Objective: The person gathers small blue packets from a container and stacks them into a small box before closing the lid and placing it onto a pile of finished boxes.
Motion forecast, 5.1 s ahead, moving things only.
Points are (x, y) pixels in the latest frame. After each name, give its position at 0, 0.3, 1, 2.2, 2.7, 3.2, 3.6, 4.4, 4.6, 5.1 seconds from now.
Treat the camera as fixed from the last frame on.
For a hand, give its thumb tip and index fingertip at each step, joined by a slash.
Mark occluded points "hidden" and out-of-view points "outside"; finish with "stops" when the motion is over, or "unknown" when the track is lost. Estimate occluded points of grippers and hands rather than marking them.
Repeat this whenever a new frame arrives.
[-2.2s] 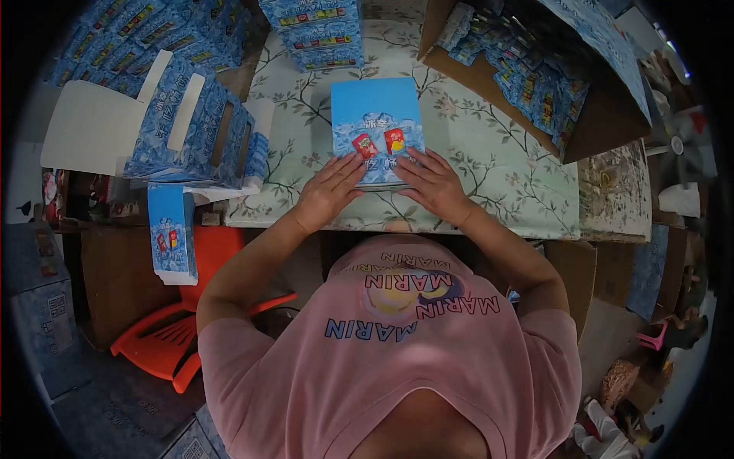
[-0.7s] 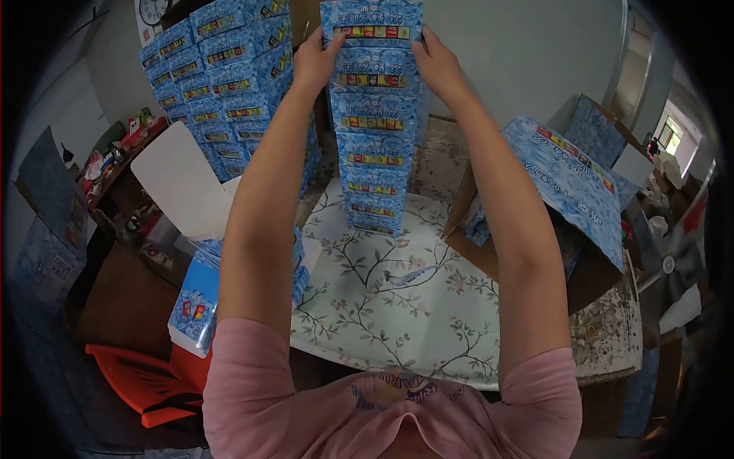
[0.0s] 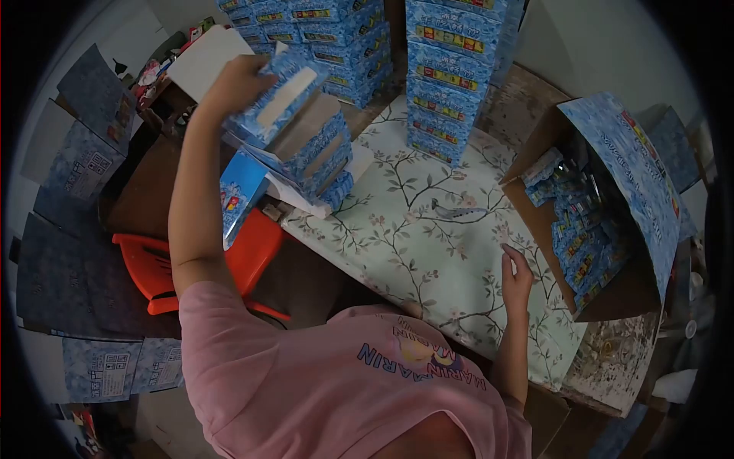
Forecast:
open blue box with white interior: (262, 92) (323, 101) (408, 177) stops
bunch of small blue packets: hidden hidden hidden (566, 176) (561, 182) (477, 249) (467, 251) stops
small blue packet: hidden hidden hidden (507, 248) (507, 248) (507, 248) (507, 248) (507, 248) (505, 248) (475, 276)
left hand: (273, 77)/(264, 77) (389, 149)/(382, 136) (434, 281)/(459, 265) (450, 280)/(464, 267) (445, 281)/(460, 269) (474, 245)/(479, 243) (465, 251)/(467, 225) (441, 278)/(455, 238) (441, 274)/(451, 234) (454, 279)/(457, 225)
right hand: (506, 256)/(505, 247) (510, 270)/(510, 262) (556, 204)/(554, 202) (566, 155)/(566, 166) (560, 189)/(561, 190) (490, 270)/(486, 266) (471, 265)/(464, 266) (504, 260)/(509, 263) (513, 246)/(515, 250) (475, 269)/(468, 275)

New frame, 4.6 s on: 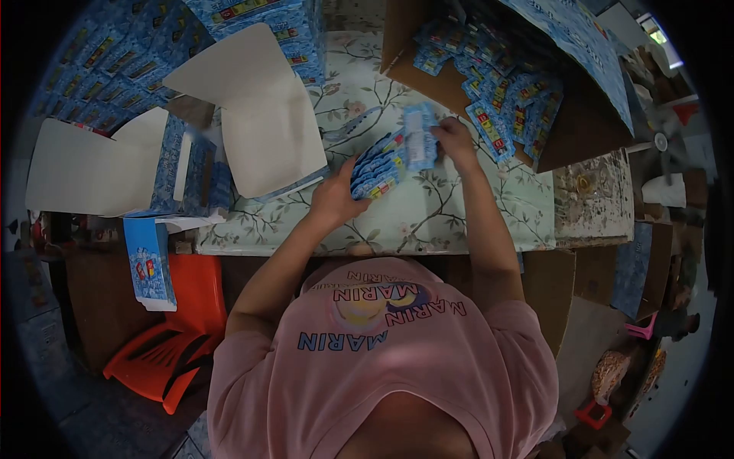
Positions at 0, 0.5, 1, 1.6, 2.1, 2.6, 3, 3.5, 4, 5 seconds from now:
open blue box with white interior: (270, 126) (270, 126) (270, 126) (270, 126) (270, 126) (249, 112) (262, 118) stops
bunch of small blue packets: (377, 168) (377, 164) (391, 187) (405, 187) (399, 164) (304, 107) (419, 120) (370, 184) (377, 195) (347, 222)
small blue packet: (420, 137) (400, 189) hidden hidden hidden hidden hidden hidden hidden hidden
left hand: (366, 202)/(352, 155) (380, 202)/(351, 144) (371, 215)/(360, 156) (395, 208)/(370, 148) (371, 204)/(353, 152) (258, 166)/(232, 155) (278, 228)/(262, 203) (292, 236)/(273, 222) (288, 214)/(293, 208) (331, 233)/(324, 202)
right hand: (429, 128)/(434, 131) (398, 178)/(395, 187) (411, 150)/(397, 146) (430, 203)/(426, 161) (417, 193)/(420, 151) (319, 125)/(325, 97) (422, 128)/(424, 117) (384, 194)/(378, 168) (394, 209)/(395, 182) (342, 174)/(347, 158)

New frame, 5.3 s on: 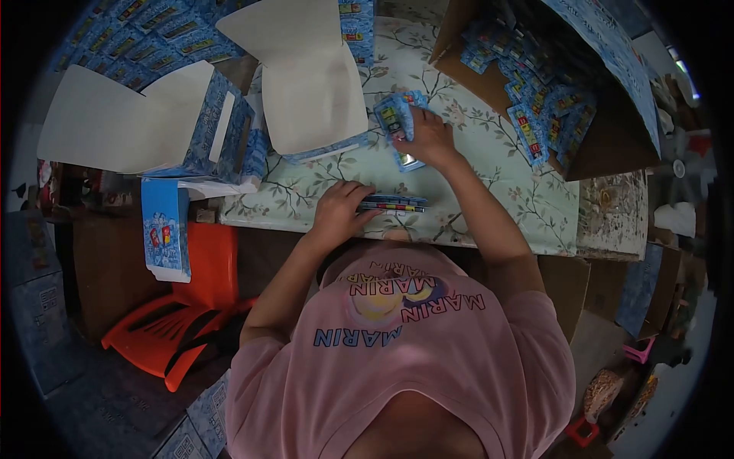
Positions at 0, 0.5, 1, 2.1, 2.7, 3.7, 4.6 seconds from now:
open blue box with white interior: (311, 86) (311, 86) (311, 86) (307, 108) (311, 89) stops
bunch of small blue packets: (391, 203) (413, 192) (411, 193) (296, 69) (323, 139) (322, 133) (322, 133)
left hand: (376, 213)/(371, 191) (395, 207)/(394, 164) (386, 212)/(396, 169) (278, 138)/(279, 126) (274, 136)/(280, 128) (419, 160)/(425, 143) (418, 162)/(424, 140)
right hand: (396, 147)/(413, 106) (415, 135)/(421, 121) (413, 146)/(419, 132) (317, 104)/(332, 50) (277, 130)/(300, 119) (525, 102)/(534, 100) (514, 43)/(517, 53)

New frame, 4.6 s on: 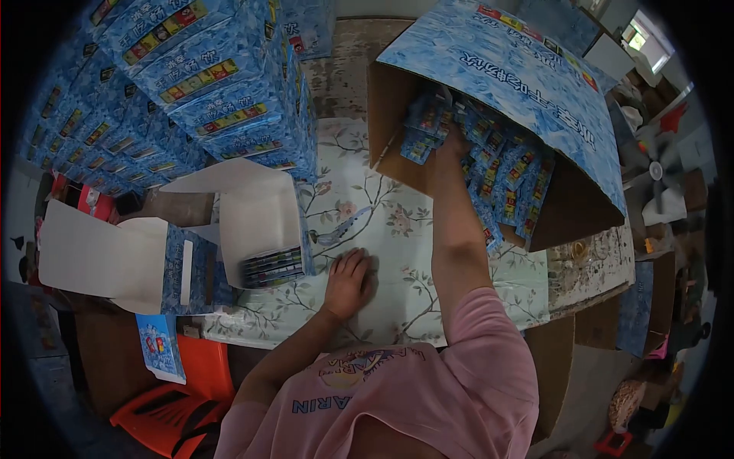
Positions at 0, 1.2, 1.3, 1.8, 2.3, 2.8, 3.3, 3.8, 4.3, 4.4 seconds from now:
bunch of small blue packets: (442, 122) (384, 274) (387, 278) (373, 282) (366, 256) (368, 254) (358, 279) (360, 278) (351, 296) (349, 296)
small blue packet: hidden hidden hidden hidden hidden hidden (419, 282) (437, 279) stops
left hand: (366, 279)/(368, 258) (382, 277)/(378, 259) (391, 283)/(390, 263) (366, 303)/(366, 252) (350, 294)/(336, 241) (353, 293)/(343, 245) (350, 301)/(336, 253) (351, 308)/(342, 260) (331, 326)/(322, 277) (328, 328)/(315, 279)
right hand: (457, 116)/(464, 123) (397, 288)/(412, 264) (399, 286)/(416, 261) (369, 312)/(380, 283) (364, 299)/(368, 276) (374, 209)/(372, 203) (427, 263)/(425, 249) (376, 277)/(370, 244) (369, 274)/(368, 260) (366, 275)/(367, 259)

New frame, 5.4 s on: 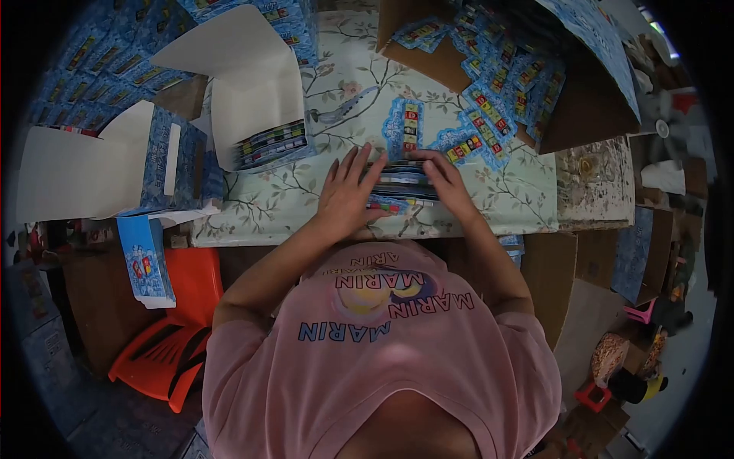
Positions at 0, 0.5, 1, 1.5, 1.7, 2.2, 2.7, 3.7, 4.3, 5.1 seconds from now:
bunch of small blue packets: (403, 184) (382, 185) (398, 172) (406, 152) (376, 118) (260, 107) (275, 119) (266, 108) stops
bunch of small blue packets: hidden hidden hidden hidden hidden hidden hidden (422, 27) (422, 27) (416, 112)
left hand: (382, 213)/(384, 155) (366, 210)/(342, 148) (382, 196)/(363, 130) (348, 188)/(337, 147) (289, 162)/(276, 138) (272, 150)/(259, 134) (272, 150)/(260, 135) (367, 153)/(364, 126) (366, 151)/(360, 121) (373, 155)/(362, 129)
right hand: (426, 161)/(415, 155) (409, 171)/(403, 156) (421, 205)/(426, 152) (414, 187)/(428, 146) (376, 152)/(386, 112) (285, 124)/(275, 84) (224, 119)/(252, 103) outside (441, 50)/(438, 44) (422, 96)/(437, 81)

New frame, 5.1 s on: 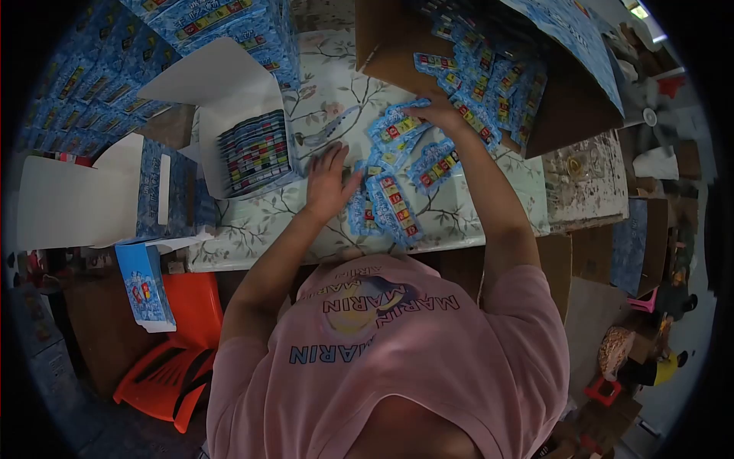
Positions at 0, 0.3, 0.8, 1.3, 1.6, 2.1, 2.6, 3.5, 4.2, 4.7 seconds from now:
bunch of small blue packets: (398, 129) (409, 152) (376, 201) (368, 205) (364, 208) (385, 211) (391, 220) (309, 203) (339, 237) (360, 240)
small blue packet: hidden hidden (350, 159) (339, 153) (356, 151) (363, 153) stops
small blue packet: (436, 168) (436, 168) (436, 168) (436, 168) (436, 168) (431, 165) (432, 174) hidden (410, 208) (405, 226)
left hand: (358, 175)/(345, 150) (403, 245)/(415, 223) (329, 195)/(317, 179) (367, 225)/(340, 185) (357, 229)/(330, 191) (375, 227)/(359, 189) (380, 224)/(362, 193) (289, 217)/(286, 211) (322, 232)/(322, 225) (347, 230)/(348, 224)
right hand: (403, 112)/(418, 95) (424, 135)/(428, 126) (385, 176)/(380, 161) (345, 149)/(344, 123) (375, 159)/(372, 135) (444, 185)/(454, 155) (434, 172)/(447, 155) (368, 210)/(365, 200) (420, 192)/(429, 188) (415, 220)/(415, 186)

